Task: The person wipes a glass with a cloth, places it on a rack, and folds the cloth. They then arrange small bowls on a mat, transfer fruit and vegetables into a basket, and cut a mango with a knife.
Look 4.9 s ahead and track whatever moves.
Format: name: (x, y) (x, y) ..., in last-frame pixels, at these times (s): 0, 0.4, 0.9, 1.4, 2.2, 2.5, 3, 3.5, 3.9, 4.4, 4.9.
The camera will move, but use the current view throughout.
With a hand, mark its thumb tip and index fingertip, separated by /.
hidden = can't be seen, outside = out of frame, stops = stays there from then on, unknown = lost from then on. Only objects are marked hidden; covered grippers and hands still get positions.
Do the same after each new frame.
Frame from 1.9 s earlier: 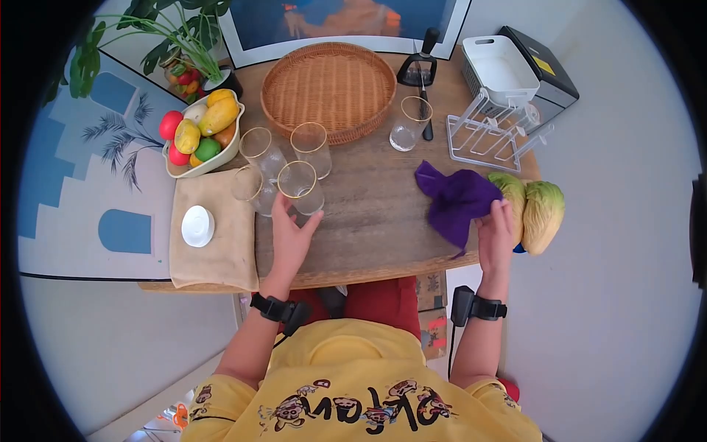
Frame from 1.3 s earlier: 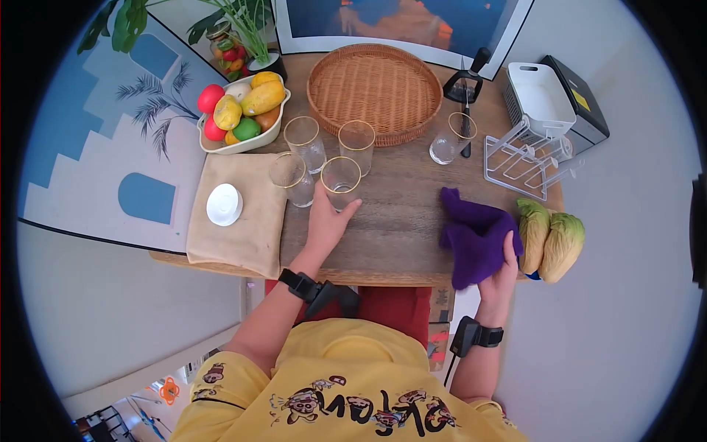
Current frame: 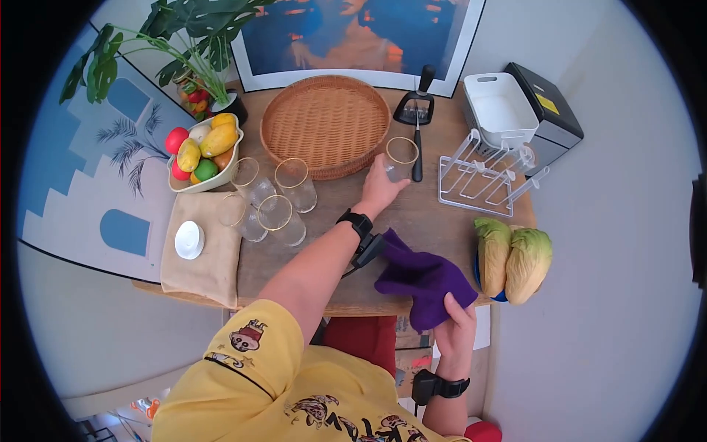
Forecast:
purple cloth: (428, 282) (434, 267) (397, 277) (361, 280) (328, 322) (339, 322) (352, 319) (352, 318) (343, 309) (332, 303) (335, 309)
gold-rimmed drinking glass: (399, 159) (388, 224) (324, 281) (303, 282) (289, 300) (287, 304) (277, 297) (300, 300) (276, 297) (262, 296) (264, 302)
left hand: (407, 182)/(384, 154) (386, 244)/(375, 207) (321, 299)/(313, 263) (299, 296)/(292, 261) (276, 306)/(281, 273) (275, 305)/(285, 280) (293, 319)/(284, 267) (289, 285)/(283, 273) (288, 319)/(279, 278) (281, 327)/(270, 281) (266, 311)/(269, 285)
right hand: (446, 298)/(446, 273) (440, 304)/(453, 260) (384, 283)/(386, 266) (348, 294)/(348, 274) (297, 327)/(296, 297) (302, 327)/(299, 297) (322, 321)/(331, 288) (310, 332)/(319, 292) (325, 318)/(338, 272) (309, 318)/(329, 267) (301, 332)/(305, 285)

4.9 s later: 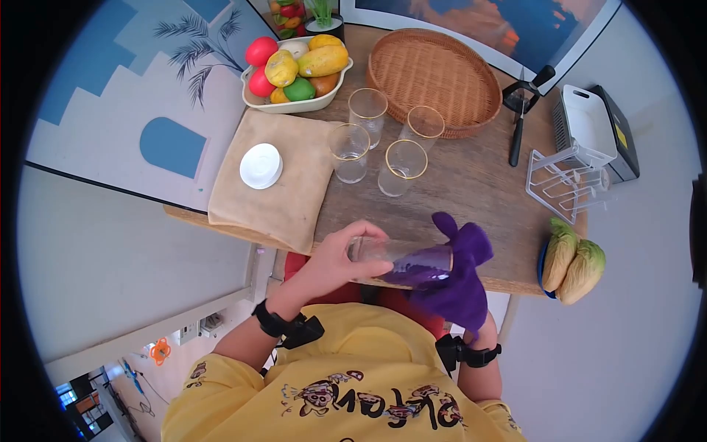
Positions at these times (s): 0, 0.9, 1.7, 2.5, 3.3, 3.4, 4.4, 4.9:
purple cloth: (460, 278) (456, 268) (451, 276) (473, 268) (512, 292) (521, 295) (544, 300) (542, 297)
gold-rimmed drinking glass: (402, 262) (419, 251) (413, 267) (334, 213) (334, 201) stops
gold-rimmed drinking glass: (591, 182) (591, 182) (591, 182) (591, 182) (591, 182) (591, 182) (598, 177) (645, 169)
left hand: (387, 270)/(385, 239) (387, 273)/(420, 252) (398, 296)/(410, 244) (351, 235)/(330, 195) (396, 252)/(396, 227) (522, 226)/(538, 203) (596, 191)/(609, 180) (646, 174)/(654, 152)
right hand: (414, 297)/(428, 247) (435, 271)/(456, 229) (421, 285)/(442, 232) (495, 295)/(509, 262) (512, 306)/(518, 280) (514, 312)/(520, 286) (536, 313)/(541, 293) (535, 315)/(548, 288)

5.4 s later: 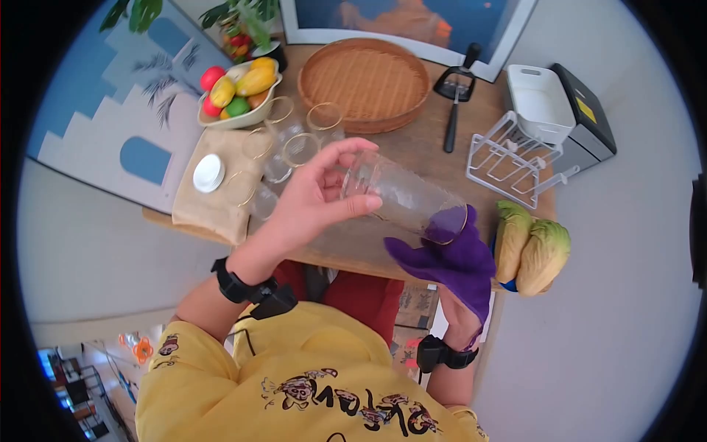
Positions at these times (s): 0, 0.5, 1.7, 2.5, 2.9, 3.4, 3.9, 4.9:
purple cloth: (453, 259) (399, 283) (354, 279) (378, 266) (366, 256) (371, 255) (365, 281) (378, 264)
gold-rimmed drinking glass: (404, 197) (346, 242) (309, 240) (330, 243) (336, 229) (333, 239) (310, 246) (337, 238)
left hand: (374, 205)/(374, 150) (328, 257)/(329, 199) (288, 250)/(299, 206) (298, 258)/(303, 219) (304, 271)/(313, 215) (299, 248)/(303, 219) (284, 248)/(292, 213) (301, 245)/(307, 219)
right hand: (454, 279)/(468, 231) (364, 299)/(390, 248) (327, 291)/(350, 245) (340, 284)/(364, 245) (359, 254)/(373, 222) (338, 267)/(366, 225) (330, 310)/(343, 251) (338, 276)/(364, 233)

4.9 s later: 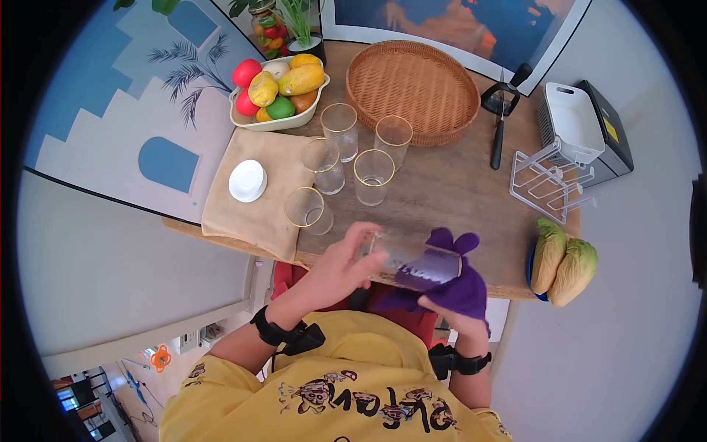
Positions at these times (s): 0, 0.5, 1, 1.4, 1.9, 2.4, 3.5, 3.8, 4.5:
purple cloth: (453, 287) (457, 296) (458, 290) (463, 290) (461, 298) (457, 295) (456, 293) (457, 287) (482, 226)
gold-rimmed drinking glass: (411, 262) (417, 269) (425, 268) (427, 268) (418, 279) (421, 275) (408, 277) (411, 275) (372, 265)
left hand: (381, 272)/(380, 241) (386, 283)/(394, 240) (393, 294)/(410, 245) (393, 287)/(398, 238) (386, 295)/(392, 250) (392, 307)/(404, 254) (387, 289)/(385, 261) (386, 302)/(398, 257) (353, 305)/(362, 261)
right hand: (414, 299)/(438, 256) (429, 309)/(446, 264) (441, 295)/(455, 256) (430, 302)/(448, 263) (431, 318)/(446, 274) (444, 301)/(456, 258) (423, 313)/(440, 268) (428, 298)/(444, 258) (473, 251)/(471, 237)

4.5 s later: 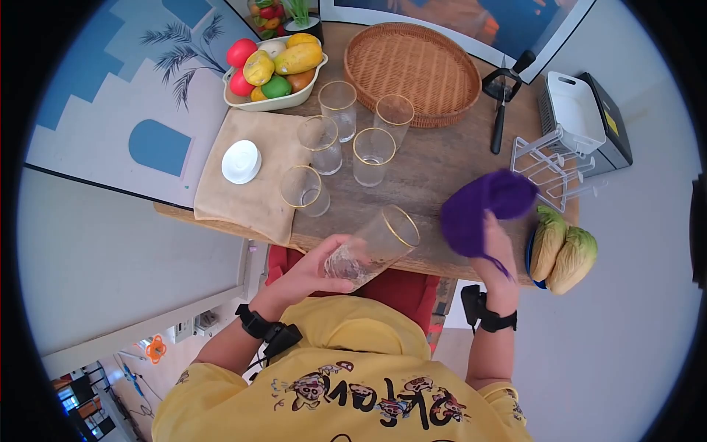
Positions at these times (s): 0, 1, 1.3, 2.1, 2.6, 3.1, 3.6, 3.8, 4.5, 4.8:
purple cloth: (484, 210) (466, 201) (463, 206) (471, 208) (513, 217) (512, 238) (462, 235) stops
gold-rimmed drinking glass: (373, 246) (365, 210) (364, 201) stops
left hand: (352, 290)/(361, 244) (375, 231)/(357, 192) (364, 241)/(339, 203) (446, 180)/(443, 161) (457, 176)/(463, 162) (452, 197)/(453, 188) (420, 200)/(408, 186) (425, 211)/(417, 186) (424, 266)/(438, 259) (413, 258)/(429, 244)
right hand: (475, 235)/(473, 221) (451, 248)/(454, 222) (493, 219)/(502, 205) (503, 220)/(505, 210) (554, 248)/(573, 228) (565, 261)/(570, 253) (508, 229)/(517, 223) (506, 240)/(523, 227) (495, 283)/(500, 267) (503, 284)/(501, 269)

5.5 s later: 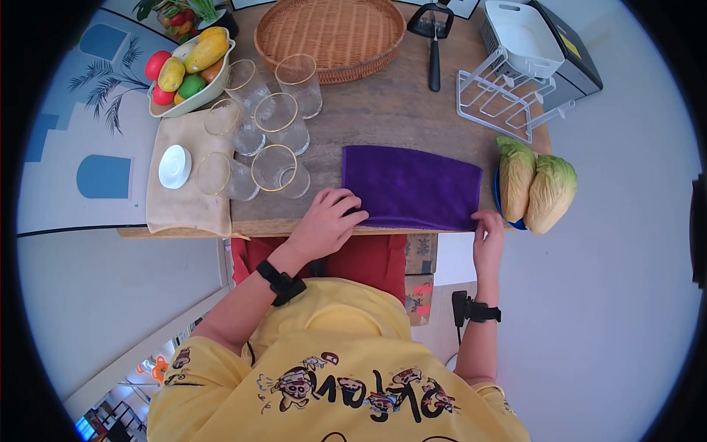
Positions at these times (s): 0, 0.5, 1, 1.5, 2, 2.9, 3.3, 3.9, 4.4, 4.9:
purple cloth: (412, 187) (405, 185) (381, 182) (377, 184) (370, 186) (384, 186) (384, 192) (415, 212) (410, 230) (420, 213)
left hand: (350, 226)/(364, 214) (347, 230)/(371, 215) (336, 237)/(363, 221) (367, 210)/(376, 199) (349, 229)/(357, 218) (373, 191)/(381, 164) (366, 158)/(364, 145) (387, 203)/(387, 194) (389, 213)/(393, 201) (390, 195)/(393, 183)
right hand: (478, 224)/(477, 216) (454, 195)/(459, 173) (394, 193)/(393, 175) (374, 147)/(371, 135) (355, 152)/(354, 145) (419, 156)/(418, 140) (415, 168)/(417, 158) (454, 208)/(459, 195) (449, 251)/(447, 242) (463, 203)/(469, 187)

